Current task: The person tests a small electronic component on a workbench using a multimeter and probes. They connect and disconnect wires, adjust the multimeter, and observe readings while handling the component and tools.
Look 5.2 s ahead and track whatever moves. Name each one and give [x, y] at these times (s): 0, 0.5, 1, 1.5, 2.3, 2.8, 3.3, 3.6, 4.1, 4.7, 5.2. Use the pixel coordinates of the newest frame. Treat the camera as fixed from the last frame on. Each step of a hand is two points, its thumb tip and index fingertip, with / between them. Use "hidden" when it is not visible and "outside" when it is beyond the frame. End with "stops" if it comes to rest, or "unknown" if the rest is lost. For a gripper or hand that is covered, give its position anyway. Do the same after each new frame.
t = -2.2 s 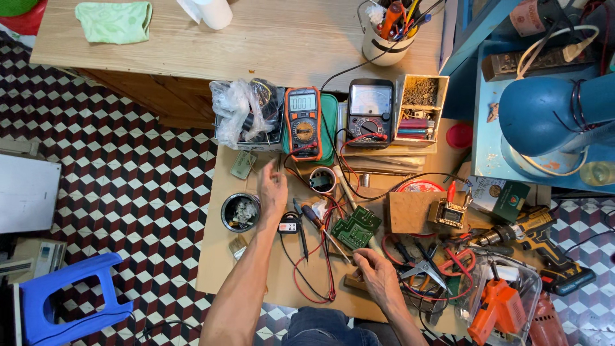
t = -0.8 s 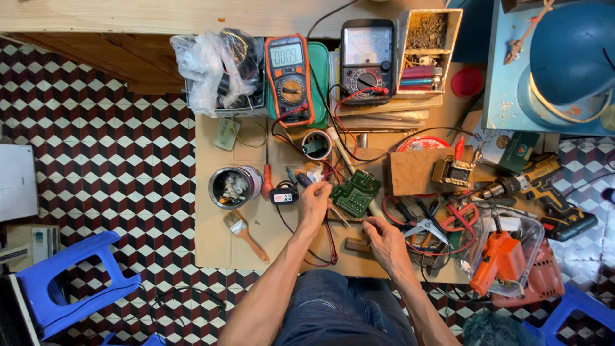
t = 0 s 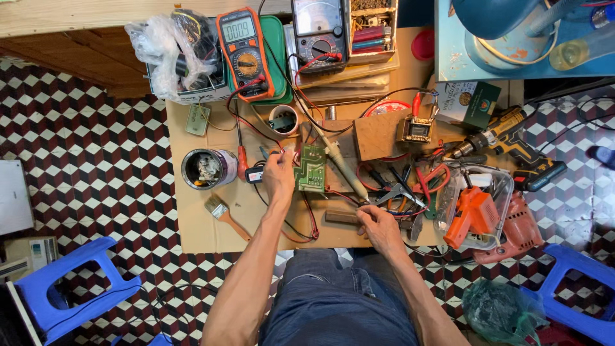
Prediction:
red multimeter probe: hidden [331, 215] [437, 226] [399, 208] [458, 203] [444, 173] [445, 170] [443, 170] [438, 170] [435, 170] [433, 169]
black multimeter probe: hidden hidden hidden [385, 244] [394, 183] [401, 159] [404, 158] stops
green and brown circuit board: [311, 169] [300, 177] [289, 165] stops
left hand: [290, 152]/[285, 159] [277, 156]/[281, 165] [264, 159]/[260, 166] [395, 217]/[399, 228] [401, 193]/[397, 176] [400, 167]/[398, 161] [405, 166]/[401, 158] [405, 164]/[405, 152] stops
right hand: [360, 213]/[358, 213] [343, 225]/[341, 215] [446, 240]/[455, 231] [382, 312]/[380, 293] [459, 203]/[444, 195] [448, 175]/[436, 173] [448, 173]/[437, 172] [445, 174]/[435, 173] [441, 174]/[431, 174] [437, 172]/[429, 171] [435, 173]/[426, 172]

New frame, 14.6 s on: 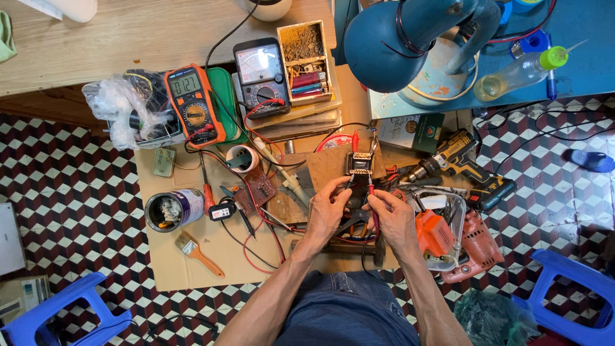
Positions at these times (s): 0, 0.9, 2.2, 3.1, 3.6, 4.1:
red multimeter probe: [372, 192] [374, 190] [375, 188] [372, 188] [371, 188] [373, 207]
black multimeter probe: [346, 186] [346, 186] [349, 186] [350, 181] [352, 182] [344, 207]
left hand: [349, 191]/[349, 178] [348, 193]/[348, 180] [349, 193]/[350, 178] [351, 187]/[350, 175] [352, 188]/[354, 176] [344, 212]/[343, 201]
right hand: [372, 198]/[367, 193] [374, 197]/[372, 194] [375, 194]/[374, 190] [372, 193]/[368, 189] [371, 193]/[368, 187] [372, 210]/[369, 208]

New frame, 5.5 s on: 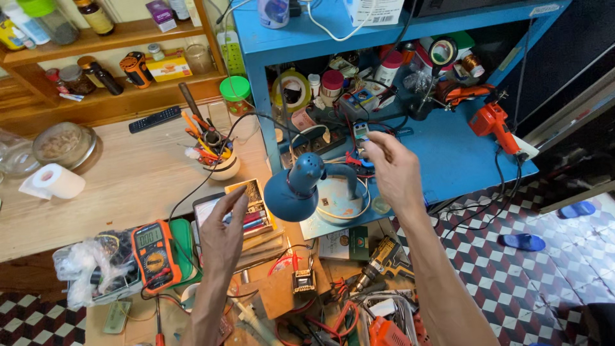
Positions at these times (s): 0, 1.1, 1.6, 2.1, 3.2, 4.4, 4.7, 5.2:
red alligator clip lead: [295, 260] [295, 260] [295, 260] [295, 260] [283, 262] [285, 262] [284, 261] [290, 259]
left hand: [245, 201]/[242, 188] [291, 161]/[286, 142] [291, 161]/[288, 144] [288, 161]/[289, 145] [284, 265]/[278, 271] [286, 265]/[287, 270] [281, 264]/[284, 269] [286, 262]/[290, 270]
right hand: [368, 144]/[366, 136] [313, 143]/[311, 140] [310, 144]/[309, 142] [308, 145]/[303, 136] [326, 164]/[325, 160] [327, 165]/[329, 163] [362, 178]/[360, 175] [314, 322]/[313, 318]

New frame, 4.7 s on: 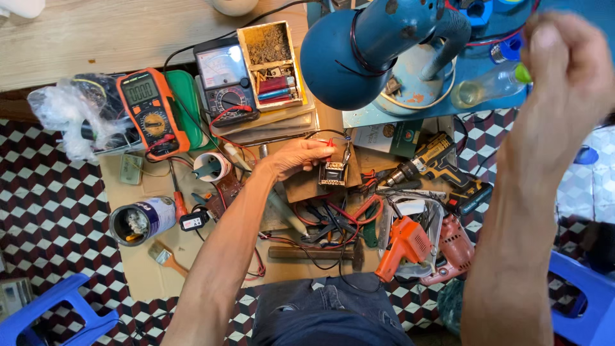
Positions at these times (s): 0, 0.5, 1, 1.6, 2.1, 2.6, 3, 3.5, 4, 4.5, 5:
left hand: [330, 151]/[331, 156] [335, 148]/[336, 156] [336, 145]/[339, 148] [337, 143]/[340, 146] [340, 138]/[342, 139] [340, 140]/[343, 137] [338, 135]/[341, 138] [340, 133]/[338, 137] [319, 140]/[324, 131] [328, 186]/[321, 152] [326, 183]/[324, 152]
right hand: [537, 40]/[530, 35] [365, 218]/[361, 212] [366, 190]/[362, 186] [387, 157]/[383, 153] [357, 138]/[360, 137] [349, 131]/[350, 133] [340, 142]/[345, 143] [340, 148]/[347, 146] [336, 140]/[345, 143] [339, 143]/[343, 144] [337, 146]/[346, 150]

